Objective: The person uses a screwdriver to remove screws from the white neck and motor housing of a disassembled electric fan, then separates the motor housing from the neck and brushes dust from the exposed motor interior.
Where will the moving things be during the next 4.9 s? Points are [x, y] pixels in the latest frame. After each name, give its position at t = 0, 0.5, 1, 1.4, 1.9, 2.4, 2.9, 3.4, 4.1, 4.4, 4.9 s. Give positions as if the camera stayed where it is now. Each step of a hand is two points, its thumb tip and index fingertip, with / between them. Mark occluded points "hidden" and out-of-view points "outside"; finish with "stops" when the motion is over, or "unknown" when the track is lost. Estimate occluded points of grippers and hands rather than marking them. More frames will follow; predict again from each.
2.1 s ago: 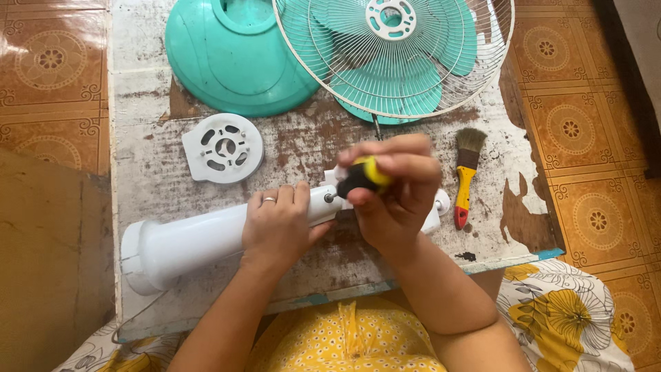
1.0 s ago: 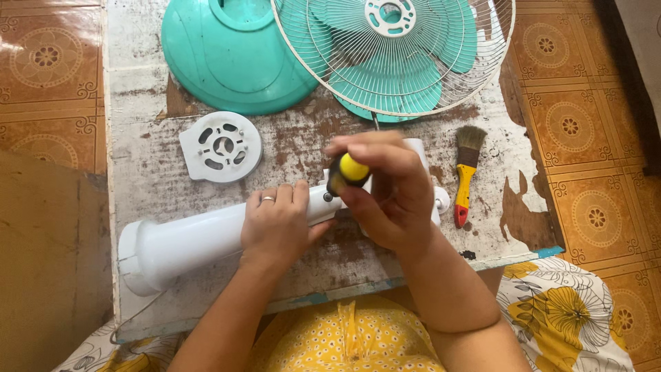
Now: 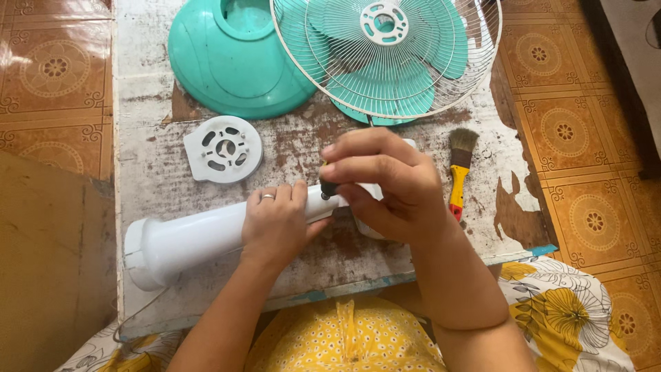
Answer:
black and yellow screwdriver: [329, 180] [338, 176] [343, 172] [338, 162] [340, 166] [500, 151] [459, 157] [438, 142] stops
paintbrush with yellow and red handle: [459, 174] [459, 174] [459, 174] [459, 174] [459, 174] [459, 174] [459, 174] [459, 174] [487, 174] [457, 174] [361, 180]
left hand: [327, 224]/[300, 187] [327, 201]/[327, 169] [338, 191]/[331, 173] [328, 193]/[330, 185] [331, 188]/[327, 182] [323, 222]/[308, 191] [320, 224]/[314, 183] [313, 229]/[317, 172] [310, 229]/[296, 182] stops
right hand: [339, 187]/[332, 172] [329, 196]/[336, 170] [321, 198]/[332, 161] [335, 179]/[356, 137] [316, 191]/[335, 135] [494, 178]/[538, 123] [448, 173]/[470, 159] [431, 191]/[423, 169] [488, 202]/[491, 191] [460, 210]/[468, 193] [358, 201]/[360, 190]

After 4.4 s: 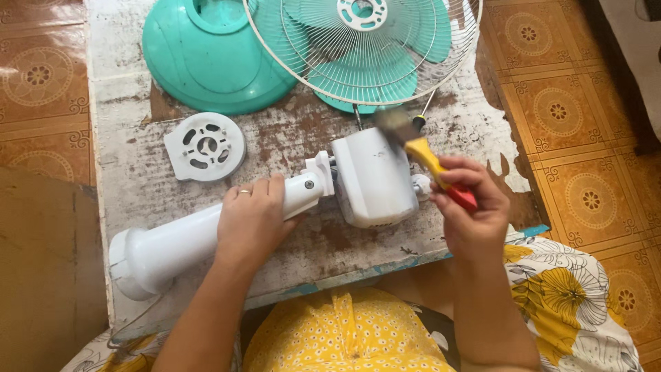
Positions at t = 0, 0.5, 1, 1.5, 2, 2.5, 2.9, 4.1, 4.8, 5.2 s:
paintbrush with yellow and red handle: [423, 155] [299, 161] [262, 120] [237, 158] [261, 133] [227, 146] [196, 165] [227, 314] outside outside
white fan neck with motor housing: [270, 205] [265, 206] [264, 204] [257, 204] [258, 205] [256, 206] [254, 208] [257, 220] [230, 241] [243, 228]
left hand: [295, 222]/[279, 179] [293, 226]/[276, 179] [292, 227]/[274, 182] [293, 226]/[274, 184] [292, 222]/[275, 183] [292, 224]/[275, 188] [289, 227]/[274, 184] [224, 262]/[192, 211] [196, 298]/[138, 238] [179, 294]/[121, 229]
right hand: [440, 193]/[447, 175] [334, 191]/[335, 179] [323, 166]/[321, 157] [329, 177]/[329, 174] [305, 155]/[308, 146] [292, 156]/[297, 148] [319, 189]/[323, 183] [293, 306]/[293, 295] [348, 252]/[355, 248] [202, 299]/[207, 290]

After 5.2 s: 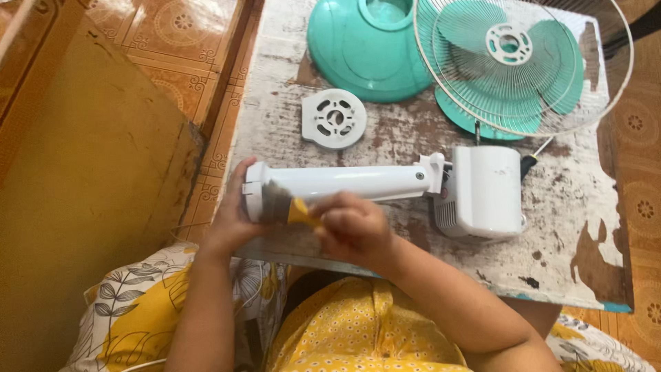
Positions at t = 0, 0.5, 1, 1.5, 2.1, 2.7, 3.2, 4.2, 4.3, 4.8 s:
paintbrush with yellow and red handle: [301, 211] [284, 164] [285, 185] [309, 210] [292, 234] [381, 244] [411, 235] [426, 234] [425, 234] [424, 228]
white fan neck with motor housing: [382, 182] [390, 182] [387, 182] [383, 180] [378, 182] [367, 182] stops
left hand: [275, 229]/[253, 157] [277, 222]/[249, 155] [278, 232]/[250, 156] [268, 237]/[251, 156] [252, 213]/[247, 159] [248, 213]/[242, 160] [259, 202]/[236, 149] [377, 201]/[384, 161] [375, 202]/[384, 161] [367, 198]/[382, 160]
right hand: [322, 230]/[330, 224] [308, 173]/[306, 180] [304, 169]/[309, 168] [332, 206]/[337, 206] [317, 281]/[327, 280] [410, 278]/[418, 278] [417, 271]/[429, 277] [407, 275]/[418, 274] [412, 272]/[421, 278] [403, 268]/[410, 268]

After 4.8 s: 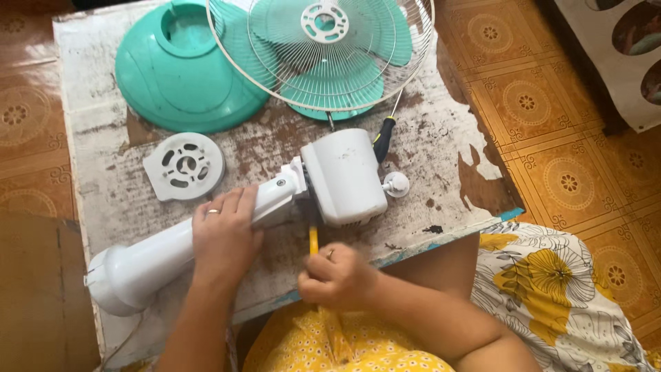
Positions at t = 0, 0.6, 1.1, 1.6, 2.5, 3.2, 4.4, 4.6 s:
black and yellow screwdriver: [387, 126] [387, 126] [387, 126] [387, 126] [327, 160] [294, 166] [274, 174] [282, 174]
paintbrush with yellow and red handle: [313, 237] [314, 235] [427, 181] [415, 154] [400, 143] stops
left hand: [257, 228]/[252, 186] [256, 222]/[253, 182] [256, 225]/[250, 190] [274, 230]/[255, 187] stops
right hand: [310, 284]/[313, 283] [311, 278]/[319, 285] [421, 216]/[433, 219] [405, 186]/[394, 155] [327, 178]/[340, 125] [295, 184]/[290, 140] [286, 167]/[255, 152] [262, 187]/[266, 145]

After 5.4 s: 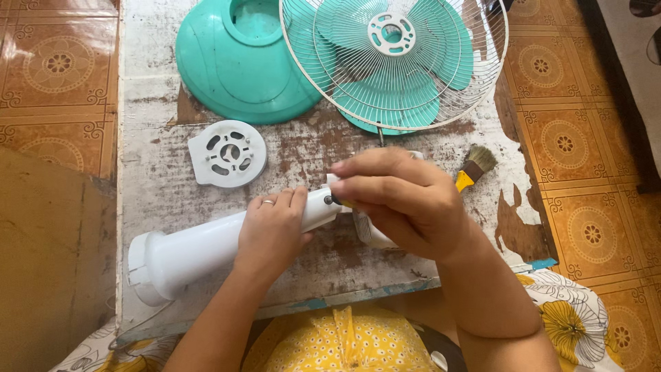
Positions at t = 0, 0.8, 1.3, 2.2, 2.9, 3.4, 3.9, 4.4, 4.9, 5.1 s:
black and yellow screwdriver: [338, 197] [330, 218] [341, 197] [364, 180] [345, 196] [357, 191] [363, 186] [372, 192] [375, 190] [363, 184]
left hand: [309, 238]/[302, 191] [308, 238]/[301, 193] [308, 236]/[302, 189] [309, 236]/[301, 188] [311, 234]/[304, 189] [310, 235]/[304, 190] [303, 238]/[307, 196] [299, 239]/[309, 194] [295, 243]/[309, 198] [295, 244]/[312, 196]
right hand: [340, 237]/[340, 185] [344, 220]/[324, 205] [324, 214]/[345, 185] [330, 205]/[330, 182] [342, 213]/[330, 176] [328, 220]/[367, 172] [386, 193]/[363, 155] [351, 217]/[374, 163] [360, 213]/[390, 171] [373, 204]/[375, 160]

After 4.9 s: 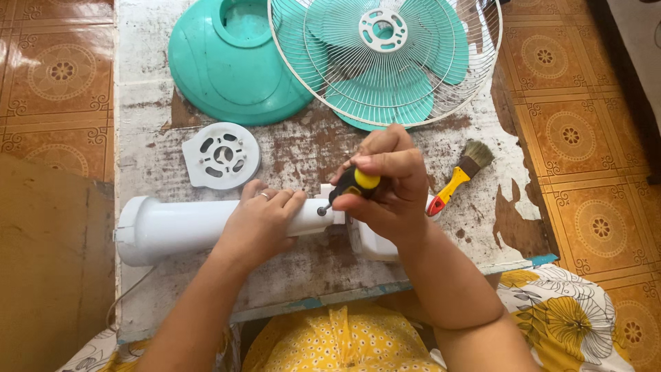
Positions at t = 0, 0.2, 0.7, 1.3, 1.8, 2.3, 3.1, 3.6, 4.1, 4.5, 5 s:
black and yellow screwdriver: [350, 185] [340, 180] [335, 198] [327, 227] [337, 285] [309, 271] [351, 169] [355, 173] [331, 187] [334, 189] [324, 191]
right hand: [338, 209]/[364, 166] [352, 200]/[351, 156] [323, 226]/[326, 174] [338, 232]/[330, 239] [329, 247]/[317, 252] [316, 308]/[295, 300] [339, 191]/[367, 131] [339, 196]/[387, 137] [327, 205]/[324, 175] [325, 216]/[324, 170] [315, 215]/[307, 174]

